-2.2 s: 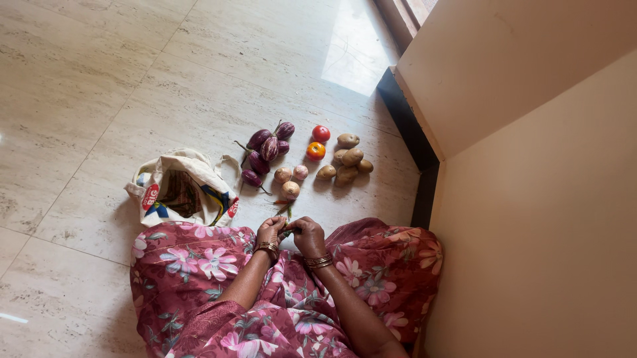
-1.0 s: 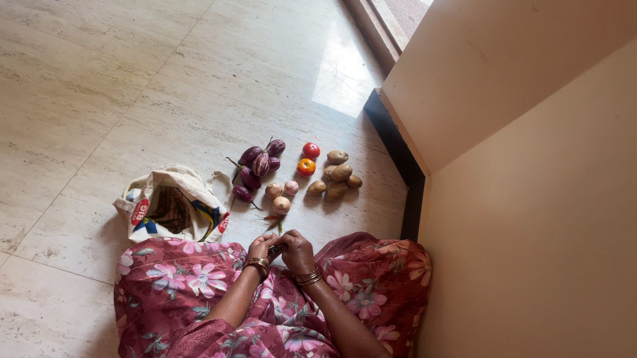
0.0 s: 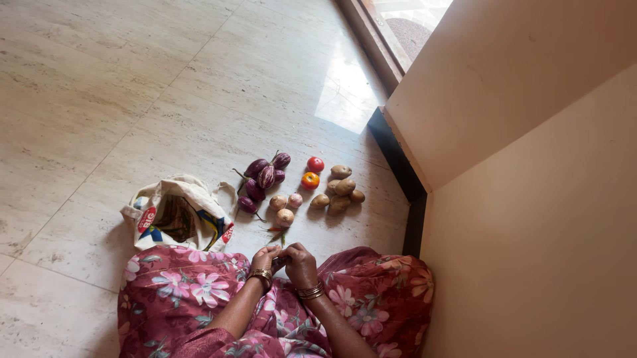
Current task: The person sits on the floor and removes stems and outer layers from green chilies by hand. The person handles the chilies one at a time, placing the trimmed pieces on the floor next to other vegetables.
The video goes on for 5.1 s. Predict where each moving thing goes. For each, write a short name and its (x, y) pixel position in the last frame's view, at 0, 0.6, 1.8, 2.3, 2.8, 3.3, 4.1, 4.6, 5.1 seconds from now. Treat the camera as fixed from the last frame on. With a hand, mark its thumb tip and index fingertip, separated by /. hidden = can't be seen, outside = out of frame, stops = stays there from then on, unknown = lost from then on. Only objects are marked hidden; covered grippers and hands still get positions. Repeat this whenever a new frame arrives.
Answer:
small green chili: (281, 258) (281, 259) (284, 252) (284, 246) (286, 244) (286, 241) (288, 240) (286, 242) (282, 247)
left hand: (280, 243)/(280, 245) (281, 243)/(281, 243) (283, 240)/(283, 240) (284, 234)/(284, 234) (283, 232)/(285, 233) (284, 230)/(286, 231) (202, 186)/(203, 187) (176, 197)/(180, 202) (215, 212)/(212, 212)
right hand: (288, 256)/(282, 255) (289, 256)/(282, 256) (290, 249)/(285, 247) (293, 243)/(287, 242) (292, 242)/(286, 240) (291, 241)/(286, 241) (296, 237)/(291, 236) (293, 239)/(289, 238) (290, 245)/(286, 243)

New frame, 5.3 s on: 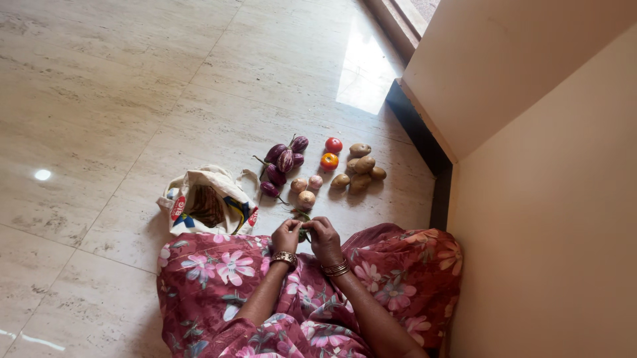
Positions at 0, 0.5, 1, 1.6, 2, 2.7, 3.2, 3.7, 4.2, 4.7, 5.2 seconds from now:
right hand: (311, 229)/(308, 224) (307, 234)/(302, 234) stops

